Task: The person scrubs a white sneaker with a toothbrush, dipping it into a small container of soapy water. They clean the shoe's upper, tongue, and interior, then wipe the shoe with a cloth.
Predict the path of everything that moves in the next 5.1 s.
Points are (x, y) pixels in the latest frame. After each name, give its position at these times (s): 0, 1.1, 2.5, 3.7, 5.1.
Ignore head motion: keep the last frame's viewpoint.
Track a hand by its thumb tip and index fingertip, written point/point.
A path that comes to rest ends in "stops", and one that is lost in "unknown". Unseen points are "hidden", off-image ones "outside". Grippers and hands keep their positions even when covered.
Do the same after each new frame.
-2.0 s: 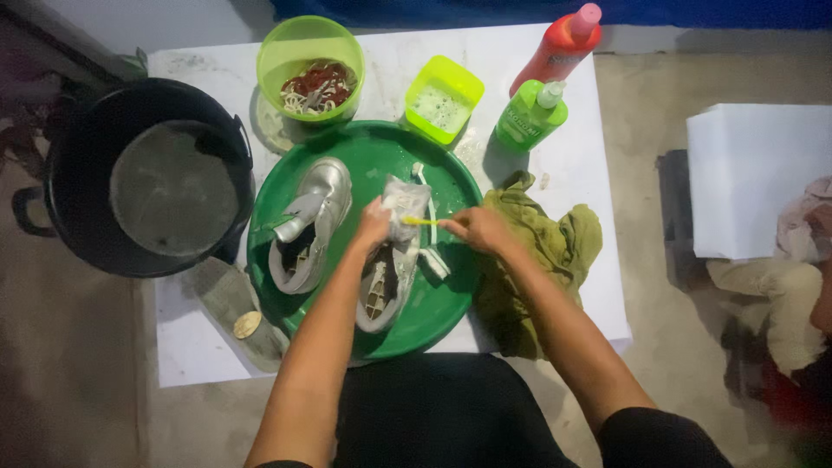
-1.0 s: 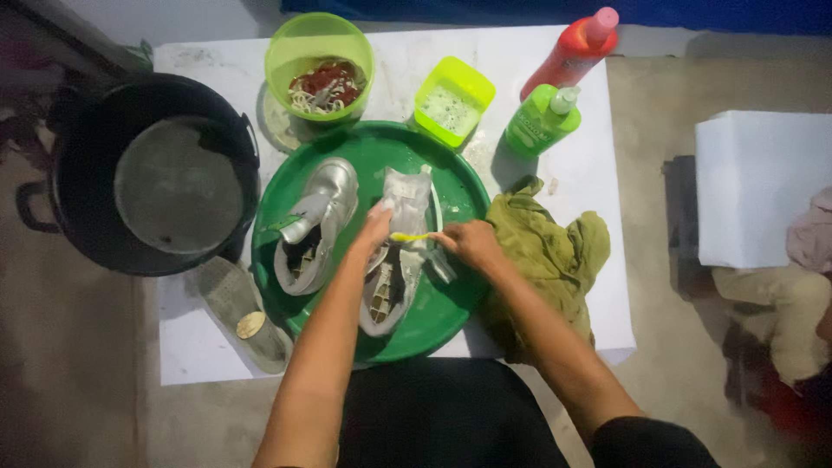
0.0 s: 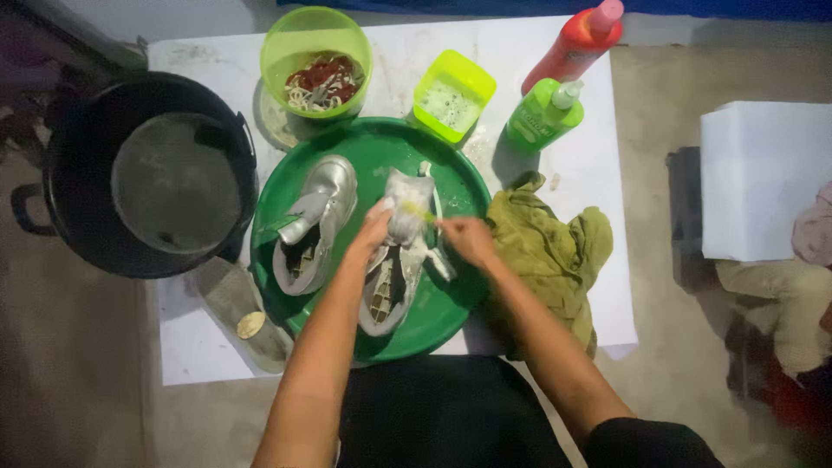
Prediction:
yellow toothbrush: (424, 214) (423, 238) (430, 201) (412, 216) (421, 243)
right hand: (441, 225)/(443, 230) (440, 239)/(451, 242) (444, 218)/(449, 232) (430, 221)/(434, 228) (438, 248)/(460, 254)

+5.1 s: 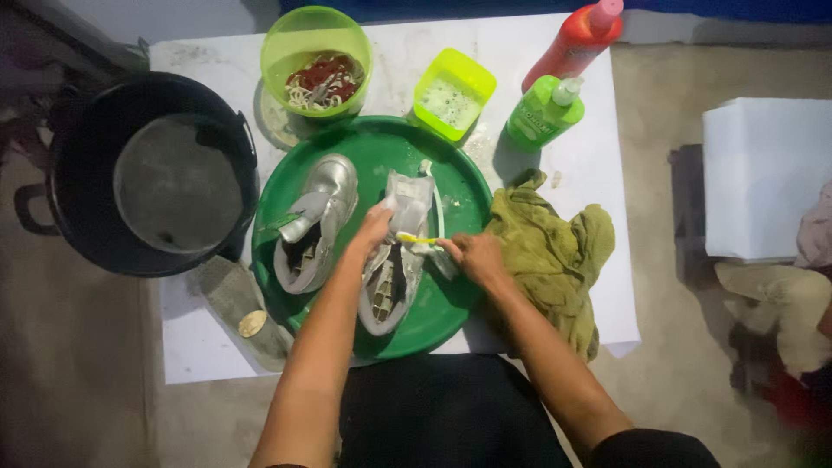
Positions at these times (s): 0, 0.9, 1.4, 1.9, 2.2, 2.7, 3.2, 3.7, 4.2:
yellow toothbrush: (421, 241) (411, 248) (420, 205) (418, 215) (424, 208) (427, 219) (419, 241) (430, 214) (418, 221)
left hand: (391, 211)/(398, 203) (363, 190)/(404, 200) (363, 191)/(410, 201) (365, 191)/(408, 202) (365, 191)/(408, 201) (396, 211)/(402, 201) stops
right hand: (438, 245)/(460, 252) (427, 246)/(439, 247) (438, 213)/(442, 217) (433, 220)/(439, 223) (442, 218)/(443, 227) (442, 230)/(448, 247) (438, 244)/(447, 247) (444, 224)/(451, 241) (435, 226)/(446, 237)

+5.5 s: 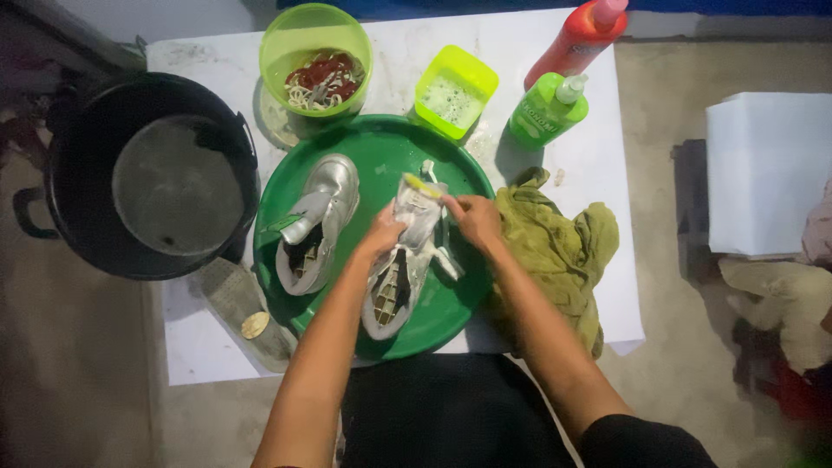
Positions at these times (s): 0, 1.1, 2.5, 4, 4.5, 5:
yellow toothbrush: (426, 190) (427, 236) (421, 226) (419, 205) (397, 210) (410, 202)
left hand: (406, 225)/(405, 202) (400, 219)/(405, 206) (400, 221)/(404, 212) (412, 212)/(402, 203) (410, 224)/(399, 215) (402, 213)/(383, 193)
right hand: (442, 201)/(448, 209) (449, 240)/(457, 243) (441, 229)/(452, 232) (430, 223)/(424, 225) (416, 226)/(413, 224) (427, 217)/(420, 219)

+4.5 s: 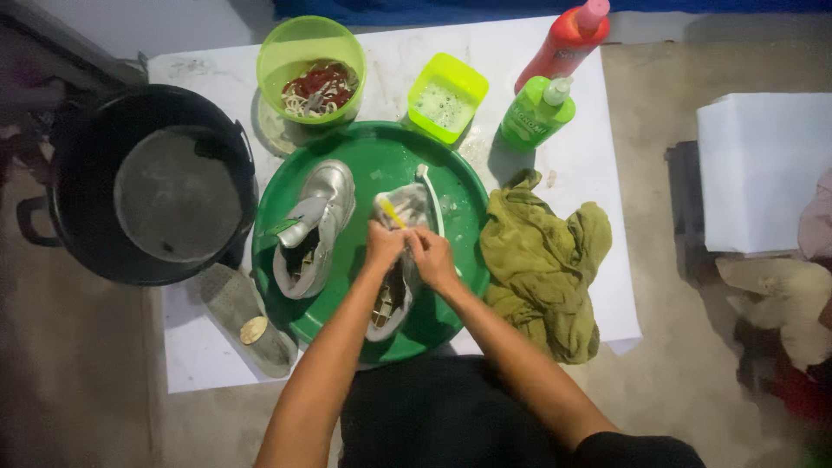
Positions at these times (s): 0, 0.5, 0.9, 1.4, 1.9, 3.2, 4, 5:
yellow toothbrush: (394, 216) (406, 208) (392, 225) (410, 212) (429, 215) (414, 243) (420, 237) (446, 208)
left hand: (408, 230)/(398, 222) (400, 219)/(382, 199) (408, 227)/(400, 211) (399, 221)/(383, 206) (397, 212)/(392, 203) (400, 215)/(403, 206) (402, 218)/(406, 208) (393, 281)/(378, 242)
right hand: (413, 231)/(409, 229) (423, 222)/(416, 224) (414, 233)/(413, 232) (425, 223)/(425, 223) (445, 224)/(448, 226) (431, 247)/(445, 251) (438, 241)/(440, 238) (458, 227)/(461, 216)

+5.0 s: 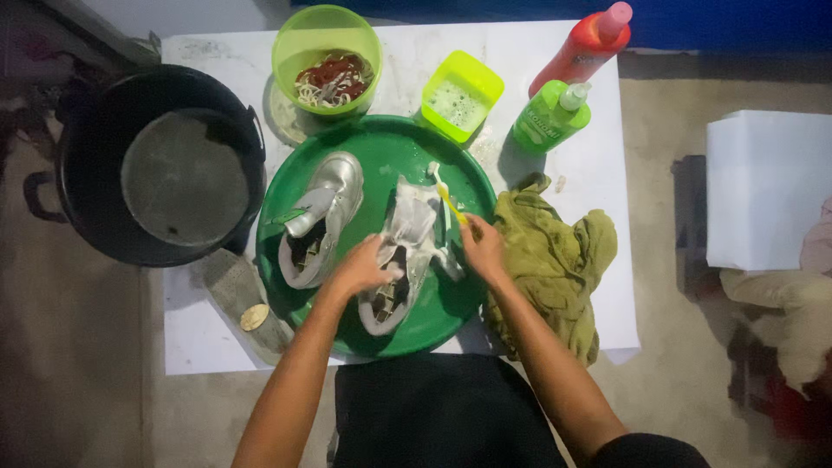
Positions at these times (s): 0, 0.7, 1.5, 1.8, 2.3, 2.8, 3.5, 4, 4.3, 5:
white sneaker: (402, 259) (403, 245) (398, 233) (401, 233) (403, 231) (403, 206) (407, 197) (410, 196) (417, 195) (420, 197)
yellow toothbrush: (452, 207) (414, 263) (450, 235) (454, 197) (462, 122) (462, 98) stops
long white scrub brush: (447, 221) (447, 221) (447, 221) (447, 221) (447, 221) (448, 210) (468, 146) (465, 114) (463, 114) (474, 113)
left hand: (396, 275)/(383, 235) (372, 256)/(373, 250) (374, 244)/(369, 247) (387, 245)/(365, 226) (384, 244)/(371, 229) (381, 211)/(373, 199) (382, 207)/(373, 194) (385, 206)/(380, 194) (394, 209)/(394, 203) (402, 203)/(385, 195)
right hand: (463, 225)/(466, 215) (406, 291)/(427, 259) (436, 257)/(442, 246) (462, 217)/(457, 202) (461, 135)/(482, 113) (443, 244)/(461, 228) (468, 194)/(472, 179) (465, 138)/(474, 130) (468, 141)/(477, 139) (475, 136)/(484, 126)

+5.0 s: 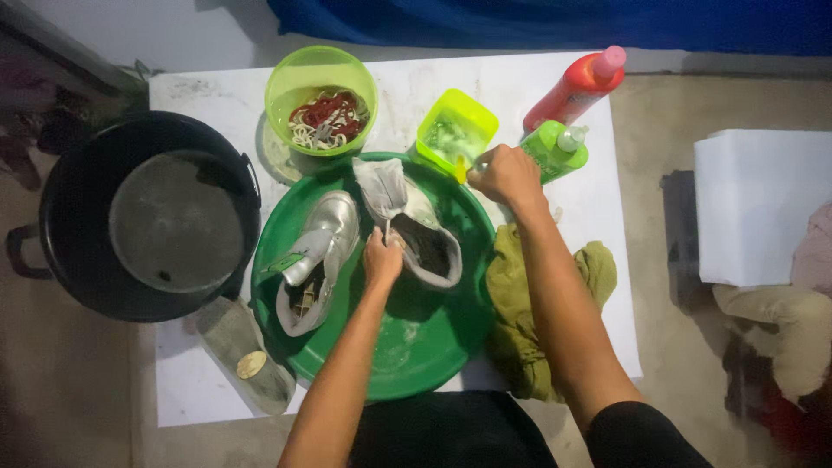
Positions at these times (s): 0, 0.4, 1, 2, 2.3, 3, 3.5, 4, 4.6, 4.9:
white sneaker: (412, 226) (410, 226) (414, 227) (410, 224) (410, 225) (406, 236) (403, 250) stops
long white scrub brush: (468, 156) (466, 144) (477, 150) (479, 142) (480, 157) (462, 175) (434, 309) (422, 320) (415, 295) (421, 315)
left hand: (394, 234)/(375, 225) (393, 237)/(376, 225) (394, 238)/(377, 227) (392, 239)/(376, 225) (391, 238)/(377, 225) (383, 253)/(388, 250) (380, 279)/(384, 262) (381, 280)/(384, 263) (385, 276)/(381, 253) (382, 277)/(386, 256)
right hand: (469, 175)/(477, 163) (472, 174)/(480, 159) (478, 167)/(485, 156) (486, 164)/(494, 153) (489, 165)/(495, 156) (473, 212)/(479, 205) (459, 355)/(454, 314) (440, 359)/(436, 323) (417, 328)/(421, 298) (442, 355)/(438, 325)

